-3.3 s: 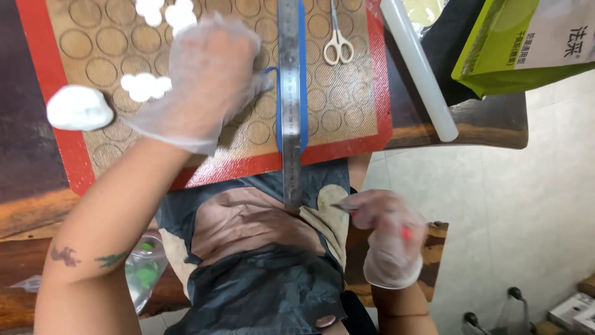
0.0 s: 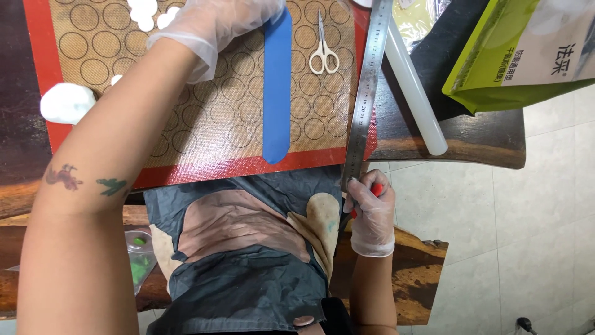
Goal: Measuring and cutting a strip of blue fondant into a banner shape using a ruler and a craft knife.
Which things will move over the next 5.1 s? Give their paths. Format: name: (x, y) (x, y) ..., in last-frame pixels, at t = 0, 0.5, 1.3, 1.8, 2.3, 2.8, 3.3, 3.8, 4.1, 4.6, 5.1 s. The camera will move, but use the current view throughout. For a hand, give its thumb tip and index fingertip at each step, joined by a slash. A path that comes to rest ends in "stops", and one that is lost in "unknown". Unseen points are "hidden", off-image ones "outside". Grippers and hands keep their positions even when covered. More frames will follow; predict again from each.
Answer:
steel ruler: (368, 65) (328, 40) (328, 40) (328, 40) (328, 40) (328, 40) (328, 40) (355, 62) (352, 61) (303, 81) (323, 91)
red-handled craft knife: (372, 194) (410, 193) (371, 85) (385, 90) (408, 104) (346, 107) (357, 111) (397, 182) (397, 180) (344, 206) (375, 198)
long blue fondant strip: hidden (278, 82) (277, 96) (285, 103) (297, 111) (253, 126) (249, 127) (254, 123) stops
right hand: (354, 185)/(366, 193) (383, 178)/(386, 178) (281, 98)/(297, 69) (319, 89)/(332, 73) (323, 96)/(346, 79) (318, 115)/(317, 102) (333, 118)/(343, 93) (370, 175)/(373, 173) (376, 173)/(373, 171) (321, 210)/(316, 201) (347, 187)/(335, 186)

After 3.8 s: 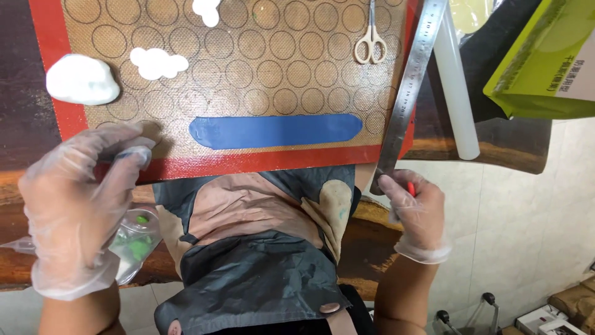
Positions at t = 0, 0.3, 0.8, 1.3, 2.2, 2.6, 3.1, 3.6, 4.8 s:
steel ruler: (411, 74) (410, 74) (359, 91) (393, 111) (346, 111) (346, 115) (348, 115) (334, 116) (270, 126)
red-handled craft knife: (410, 190) (411, 188) (359, 211) (393, 207) (474, 63) (502, 167) (447, 151) (410, 154) (377, 151)
left hand: (141, 153)/(132, 127) (140, 156)/(131, 130) (306, 146)/(302, 73) (326, 112)/(341, 98) (275, 140)/(295, 117) (277, 146)/(298, 119) (282, 148)/(303, 112) (287, 147)/(305, 112) (297, 144)/(312, 110)
right hand: (384, 180)/(385, 178) (391, 178)/(388, 176) (335, 213)/(330, 203) (366, 193)/(352, 190) (452, 43)/(445, 51) (566, 173)/(522, 139) (486, 176)/(453, 148) (426, 156)/(414, 146) (386, 153)/(383, 147)

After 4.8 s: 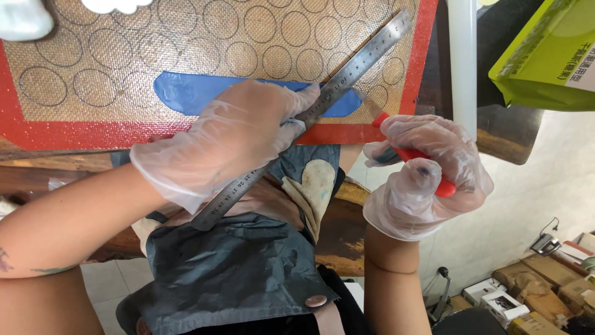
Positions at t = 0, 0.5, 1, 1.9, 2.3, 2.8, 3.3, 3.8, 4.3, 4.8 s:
steel ruler: (307, 117) (304, 115) (305, 114) (306, 111) (303, 109) (253, 81) (260, 72) (268, 74) (288, 60) (285, 71)
red-handled craft knife: (402, 147) (396, 152) (391, 153) (384, 157) (407, 160) (403, 119) (373, 112) (380, 170) (375, 184) (383, 182)
left hand: (296, 127)/(313, 88) (297, 125)/(312, 89) (297, 122)/(311, 83) (293, 119)/(311, 79) (292, 120)/(314, 77) (223, 135)/(235, 71) (212, 155)/(222, 95) (279, 136)/(268, 83) (321, 126)/(323, 105) (331, 126)/(334, 113)
right hand: (421, 154)/(403, 141) (412, 164)/(401, 149) (396, 167)/(390, 146) (382, 163)/(379, 151) (438, 176)/(412, 152) (393, 107)/(396, 79) (355, 104)/(363, 88) (353, 162)/(348, 142) (343, 178)/(346, 142) (351, 176)/(362, 136)

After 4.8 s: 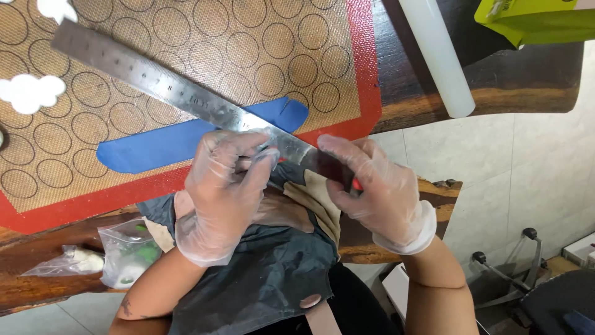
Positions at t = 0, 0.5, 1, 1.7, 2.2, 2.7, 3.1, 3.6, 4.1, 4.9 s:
steel ruler: (214, 109) (230, 102) (238, 101) (241, 98) (242, 97) (247, 98) stops
red-handled craft knife: (357, 184) (358, 184) (351, 194) (351, 194) (350, 194) (349, 194) (405, 195) (345, 177) (340, 174) (333, 177)
left hand: (274, 145)/(266, 135) (265, 146)/(253, 124) (286, 148)/(256, 98) (290, 141)/(259, 92) (289, 137)/(259, 89) stops
right hand: (326, 183)/(320, 142) (331, 184)/(329, 148) (325, 191)/(327, 155) (322, 191)/(327, 159) (321, 190)/(325, 157) (321, 191)/(325, 158) (366, 185)/(365, 158) (427, 274)/(364, 196) (396, 257)/(363, 196) (375, 263)/(349, 208)

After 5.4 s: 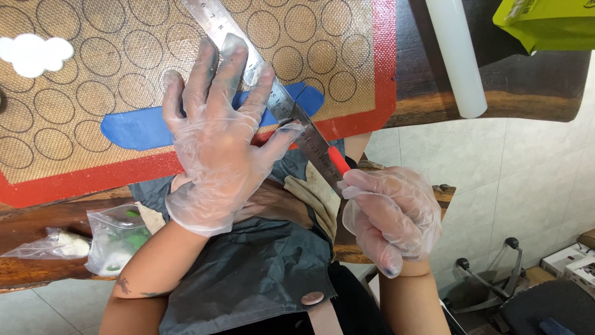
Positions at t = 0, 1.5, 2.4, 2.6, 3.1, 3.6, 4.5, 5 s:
steel ruler: (262, 80) (267, 79) (271, 81) (270, 81) (269, 91) (269, 91) (273, 66) (198, 139)
red-handled craft knife: (344, 167) (334, 177) (350, 190) (373, 199) (417, 154) (380, 105) (383, 164) (456, 119)
small diamond-shaped blue fondant piece: hidden hidden hidden hidden hidden (341, 98) (384, 27) (384, 27)
left hand: (296, 128)/(275, 71) (296, 125)/(275, 69) (294, 126)/(275, 70) (295, 123)/(275, 68) (237, 146)/(198, 105) (185, 168)/(144, 132) (140, 162)/(107, 133) (130, 168)/(62, 152)
right hand: (382, 250)/(356, 197) (332, 229)/(338, 216) (353, 239)/(358, 231) (395, 253)/(388, 241) (327, 116)/(325, 73) (352, 97)/(349, 84) (354, 166)/(362, 123) (400, 112)/(388, 73)

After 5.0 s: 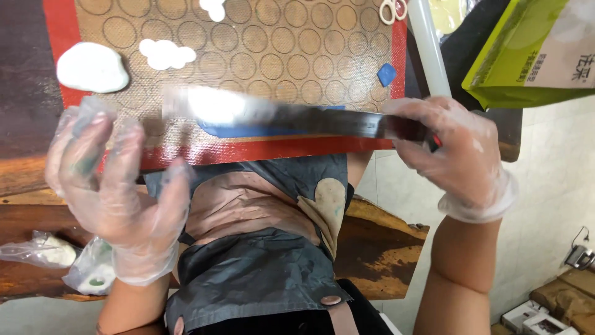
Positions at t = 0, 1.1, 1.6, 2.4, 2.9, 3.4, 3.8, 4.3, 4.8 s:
steel ruler: (293, 119) (216, 108) (212, 107) (193, 143) (220, 155) (232, 143) (229, 147) (236, 146) (237, 145)
red-handled craft knife: (435, 140) (353, 72) (353, 71) (368, 183) (356, 207) (372, 178) hidden hidden hidden
left hand: (182, 153)/(151, 126) (202, 163)/(191, 135) (202, 163)/(190, 135) (187, 135)/(190, 126) (195, 145)/(201, 133) (189, 146)/(196, 131) (196, 129)/(207, 119) (199, 133)/(209, 117) (198, 136)/(180, 112)
right hand: (395, 135)/(392, 106) (342, 85)/(320, 63) (342, 83)/(323, 60) (339, 184)/(333, 158) (329, 209)/(329, 186) (340, 174)/(334, 144) (317, 218)/(306, 192) (312, 227)/(301, 197) (316, 224)/(305, 195)

